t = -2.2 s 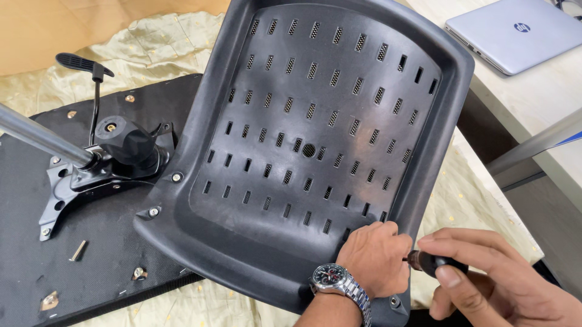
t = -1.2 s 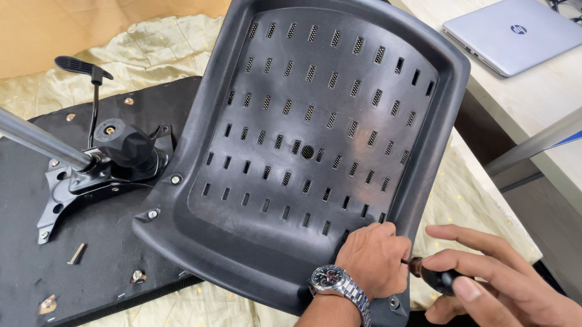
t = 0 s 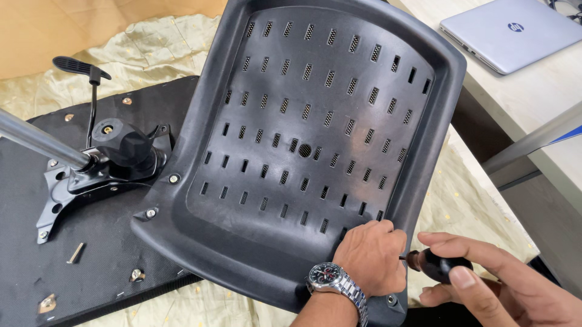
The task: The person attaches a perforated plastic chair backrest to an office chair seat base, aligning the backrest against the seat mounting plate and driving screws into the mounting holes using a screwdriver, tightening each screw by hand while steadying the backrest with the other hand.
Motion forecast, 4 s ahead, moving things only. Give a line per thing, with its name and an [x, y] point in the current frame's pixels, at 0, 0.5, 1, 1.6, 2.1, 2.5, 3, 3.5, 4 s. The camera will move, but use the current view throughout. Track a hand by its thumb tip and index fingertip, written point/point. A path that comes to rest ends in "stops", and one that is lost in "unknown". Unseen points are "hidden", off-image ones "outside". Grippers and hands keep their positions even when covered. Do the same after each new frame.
black-handled screwdriver: [434, 265] [430, 264] [429, 263] [428, 268] [426, 267] [423, 268] [424, 274] [416, 280] [414, 273]
right hand: [459, 268]/[446, 254] [443, 266]/[438, 249] [445, 268]/[439, 250] [448, 272]/[432, 254] [438, 265]/[423, 250] [436, 276]/[425, 260] [445, 278]/[425, 266] [428, 285]/[413, 270] [423, 280]/[408, 260]

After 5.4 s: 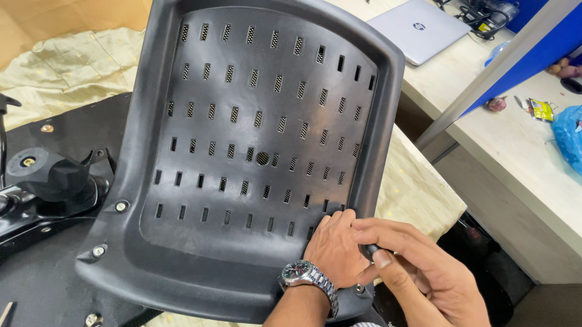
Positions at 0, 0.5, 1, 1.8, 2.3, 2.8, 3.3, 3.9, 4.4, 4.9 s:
black-handled screwdriver: [370, 251] [364, 250] [377, 244] [385, 253] [390, 256] [386, 254] [382, 262] [382, 262] [394, 250] [389, 254]
left hand: [373, 259]/[361, 244] [385, 291]/[361, 239] [385, 304]/[362, 225] [372, 257]/[367, 230] [362, 248]/[363, 235] [362, 247]/[362, 237] [364, 246]/[365, 233] [361, 249]/[363, 236] [363, 248]/[364, 239] [364, 251]/[369, 236]
right hand: [382, 257]/[361, 239] [372, 258]/[360, 241] [393, 250]/[373, 236] [404, 259]/[383, 240] [388, 267]/[383, 247] [395, 261]/[386, 245] [394, 268]/[378, 253] [394, 269]/[383, 252] [394, 256]/[406, 237] [402, 257]/[389, 245]

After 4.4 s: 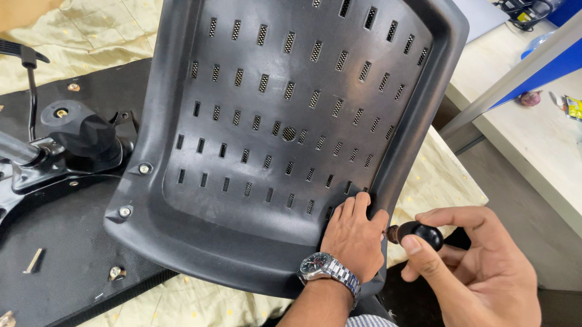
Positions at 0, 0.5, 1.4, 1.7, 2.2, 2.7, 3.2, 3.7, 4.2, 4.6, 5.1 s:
black-handled screwdriver: [413, 235] [407, 239] [416, 229] [408, 243] [404, 235] [404, 233] [409, 232] [402, 231] [425, 226] [424, 226] [420, 233]
left hand: [377, 234]/[379, 225] [377, 237]/[384, 222] [377, 236]/[380, 226] [376, 235]/[378, 226] [376, 236]/[383, 225] [376, 237]/[385, 226] [373, 235]/[380, 226] [378, 236]/[382, 225] [384, 258]/[391, 211] [386, 264]/[387, 192] [376, 232]/[379, 222]
right hand: [413, 241]/[426, 223] [422, 242]/[408, 230] [426, 232]/[419, 217] [430, 247]/[406, 231] [413, 240]/[405, 223] [407, 242]/[402, 224] [420, 238]/[413, 219] [412, 232]/[404, 218] [450, 228]/[432, 209] [445, 230]/[436, 211] [436, 238]/[422, 218]

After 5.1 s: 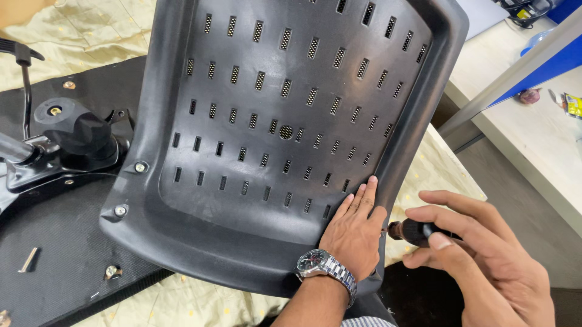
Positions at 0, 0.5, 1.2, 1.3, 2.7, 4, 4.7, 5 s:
black-handled screwdriver: [417, 232] [409, 228] [404, 233] [404, 231] [401, 232] [403, 232] [414, 233] [412, 228]
right hand: [433, 236]/[420, 216] [416, 231]/[412, 211] [422, 239]/[403, 216] [421, 239]/[400, 218] [411, 238]/[401, 218] [414, 237]/[408, 221] [420, 235]/[421, 225] [427, 231]/[412, 215]

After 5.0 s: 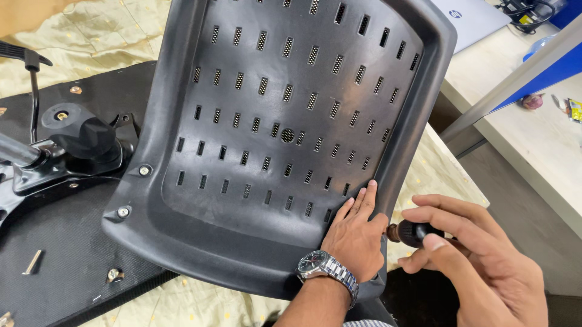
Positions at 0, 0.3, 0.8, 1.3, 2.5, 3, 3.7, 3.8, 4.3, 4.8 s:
black-handled screwdriver: [414, 233] [417, 230] [415, 233] [406, 240] [404, 233] [405, 232] [408, 232] [409, 235] [387, 254] [384, 257]
left hand: [376, 235]/[379, 232] [375, 235]/[379, 226] [375, 236]/[377, 227] [377, 239]/[379, 228] [377, 233]/[378, 230] [378, 235]/[381, 226] [379, 237]/[381, 226] [379, 238]/[380, 226] [381, 249]/[374, 221] [382, 253]/[374, 215]
right hand: [428, 236]/[414, 220] [428, 235]/[422, 217] [433, 239]/[420, 217] [396, 240]/[400, 226] [412, 238]/[405, 220] [419, 239]/[407, 220] [410, 239]/[406, 220] [406, 241]/[407, 224] [385, 270]/[383, 239] [374, 273]/[379, 240]

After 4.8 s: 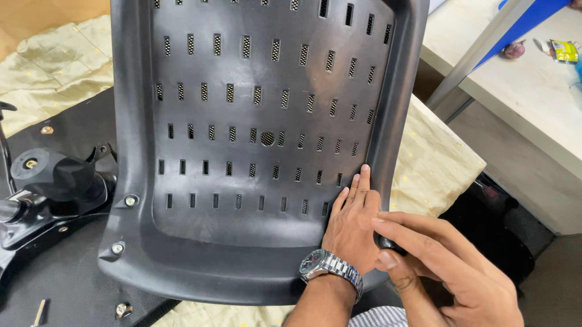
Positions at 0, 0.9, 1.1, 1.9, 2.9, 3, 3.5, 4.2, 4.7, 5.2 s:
black-handled screwdriver: [387, 242] [386, 233] [391, 228] [393, 242] [396, 237] [393, 239] [386, 231] [377, 244] [393, 239] [391, 237]
left hand: [387, 233]/[373, 197] [380, 228]/[377, 213] [379, 223]/[379, 213] [387, 223]/[378, 207] [381, 217]/[379, 204] [385, 222]/[377, 200] [400, 240]/[388, 198] [393, 237]/[379, 210] [386, 229]/[379, 211] [392, 231]/[384, 208]
right hand: [381, 260]/[380, 226] [385, 261]/[384, 238] [394, 254]/[389, 226] [394, 252]/[383, 224] [404, 249]/[387, 225] [408, 246]/[386, 225] [395, 251]/[379, 213] [377, 254]/[366, 230] [397, 250]/[383, 225] [395, 250]/[382, 221]

